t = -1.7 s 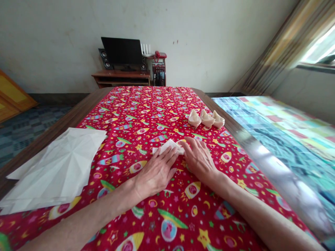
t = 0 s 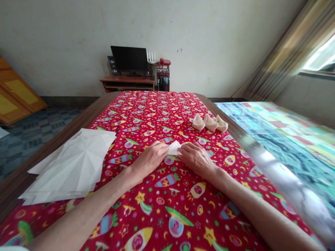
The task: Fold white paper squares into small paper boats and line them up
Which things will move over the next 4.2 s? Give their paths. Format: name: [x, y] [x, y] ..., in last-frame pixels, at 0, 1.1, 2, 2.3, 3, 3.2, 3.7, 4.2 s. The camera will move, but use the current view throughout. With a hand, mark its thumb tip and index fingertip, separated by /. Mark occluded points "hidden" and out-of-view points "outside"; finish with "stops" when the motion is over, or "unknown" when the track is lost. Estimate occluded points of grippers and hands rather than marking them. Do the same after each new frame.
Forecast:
white folded paper boat: [174, 149] [174, 148] [173, 143] [170, 145] [176, 152] [174, 157] [170, 157] [169, 155]
left hand: [168, 154]/[172, 152] [161, 154]/[168, 153] [172, 148]/[163, 131] [175, 151]/[175, 139] [168, 151]/[175, 140] [172, 151]/[176, 143] [166, 151]/[174, 148] [162, 155]/[170, 149]
right hand: [178, 156]/[178, 154] [178, 156]/[179, 156] [183, 149]/[184, 153] [178, 155]/[177, 159] [184, 151]/[183, 153] [182, 154]/[181, 158] [179, 152]/[174, 149] [176, 154]/[175, 154]

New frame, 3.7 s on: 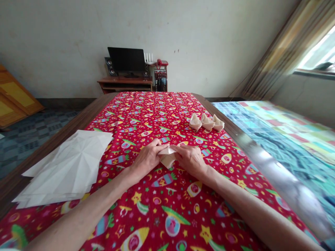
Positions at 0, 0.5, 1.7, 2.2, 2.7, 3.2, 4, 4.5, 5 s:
left hand: [163, 151]/[171, 147] [160, 155]/[167, 148] [157, 155]/[157, 157] [158, 152]/[154, 156] [162, 157]/[166, 152] [155, 161]/[168, 154] [154, 161]/[162, 157] [154, 154]/[170, 148] [160, 150]/[155, 154]
right hand: [176, 152]/[171, 148] [173, 154]/[173, 154] [172, 156]/[173, 159] [172, 152]/[176, 155] [172, 152]/[177, 155] [176, 154]/[179, 156] [176, 160]/[171, 160] stops

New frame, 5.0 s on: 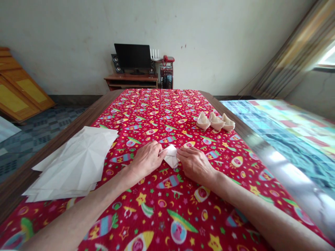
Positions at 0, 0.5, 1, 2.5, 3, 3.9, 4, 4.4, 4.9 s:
white folded paper boat: [171, 155] [171, 147] [171, 153] [173, 158] [170, 154] [167, 152] [167, 152] [170, 149] [169, 150]
left hand: [166, 150]/[160, 154] [168, 141]/[169, 149] [169, 150]/[171, 140] [166, 167]/[171, 163] [161, 160]/[165, 162] [158, 149]/[156, 155] [158, 149]/[159, 150] [170, 171]/[176, 154] [168, 171]/[174, 154]
right hand: [183, 160]/[177, 159] [174, 151]/[174, 154] [178, 149]/[177, 142] [185, 164]/[175, 163] [180, 162]/[175, 160] [175, 152]/[180, 155] stops

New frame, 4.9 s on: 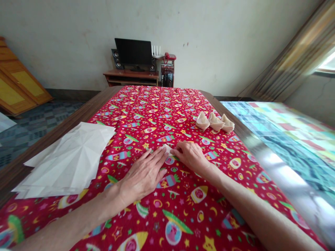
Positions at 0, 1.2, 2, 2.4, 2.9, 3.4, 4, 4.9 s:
left hand: [165, 170]/[172, 154] [150, 155]/[158, 151] [169, 149]/[168, 137] [163, 147]/[166, 145] [163, 156]/[164, 158] [162, 152]/[159, 156] [163, 152]/[157, 155] [160, 148]/[159, 151]
right hand: [173, 151]/[179, 153] [169, 156]/[169, 153] [172, 147]/[175, 151] [176, 150]/[174, 148] [174, 156]/[173, 156] [173, 152]/[175, 155] [171, 153]/[176, 154] [169, 156]/[174, 164]

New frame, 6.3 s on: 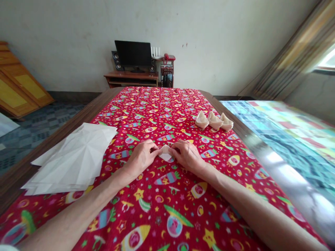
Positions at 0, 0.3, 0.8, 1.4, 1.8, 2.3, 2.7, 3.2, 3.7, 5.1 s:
white folded paper boat: [166, 153] [166, 153] [166, 153] [166, 153] [166, 154] [168, 151] [167, 150] [169, 143] [167, 144] [167, 146]
left hand: [160, 150]/[158, 154] [163, 148]/[158, 153] [165, 150]/[156, 153] [160, 148]/[155, 151] [164, 148]/[161, 150] [168, 146]/[167, 147] [167, 144]/[165, 145] [157, 138]/[156, 141] [151, 141]/[152, 144] [160, 158]/[165, 149]
right hand: [170, 149]/[173, 153] [168, 150]/[173, 152] [168, 151]/[172, 152] [171, 152]/[174, 153] [170, 152]/[173, 154] [170, 146]/[170, 149] [171, 145]/[169, 148] [177, 141]/[175, 144] [183, 141]/[181, 144] [174, 158]/[171, 149]

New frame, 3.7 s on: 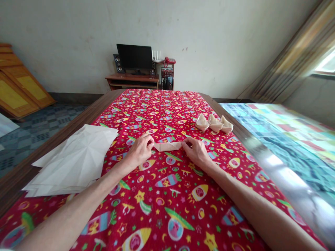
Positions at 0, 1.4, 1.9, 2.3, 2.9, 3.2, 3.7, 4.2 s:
white folded paper boat: [168, 146] [168, 149] [169, 148] [168, 149] [180, 141] [218, 138] [237, 144] [235, 145]
left hand: [151, 143]/[153, 146] [161, 160]/[166, 151] [159, 148]/[161, 142] [157, 148]/[159, 144] [155, 147]/[161, 135] [156, 149]/[165, 143] [156, 151]/[165, 149] [156, 152]/[165, 149]
right hand: [183, 143]/[182, 146] [175, 160]/[171, 151] [180, 151]/[178, 148] [180, 154]/[181, 155] [191, 150]/[189, 152] [230, 149]/[227, 150] [245, 154]/[243, 157] [245, 156]/[245, 151]

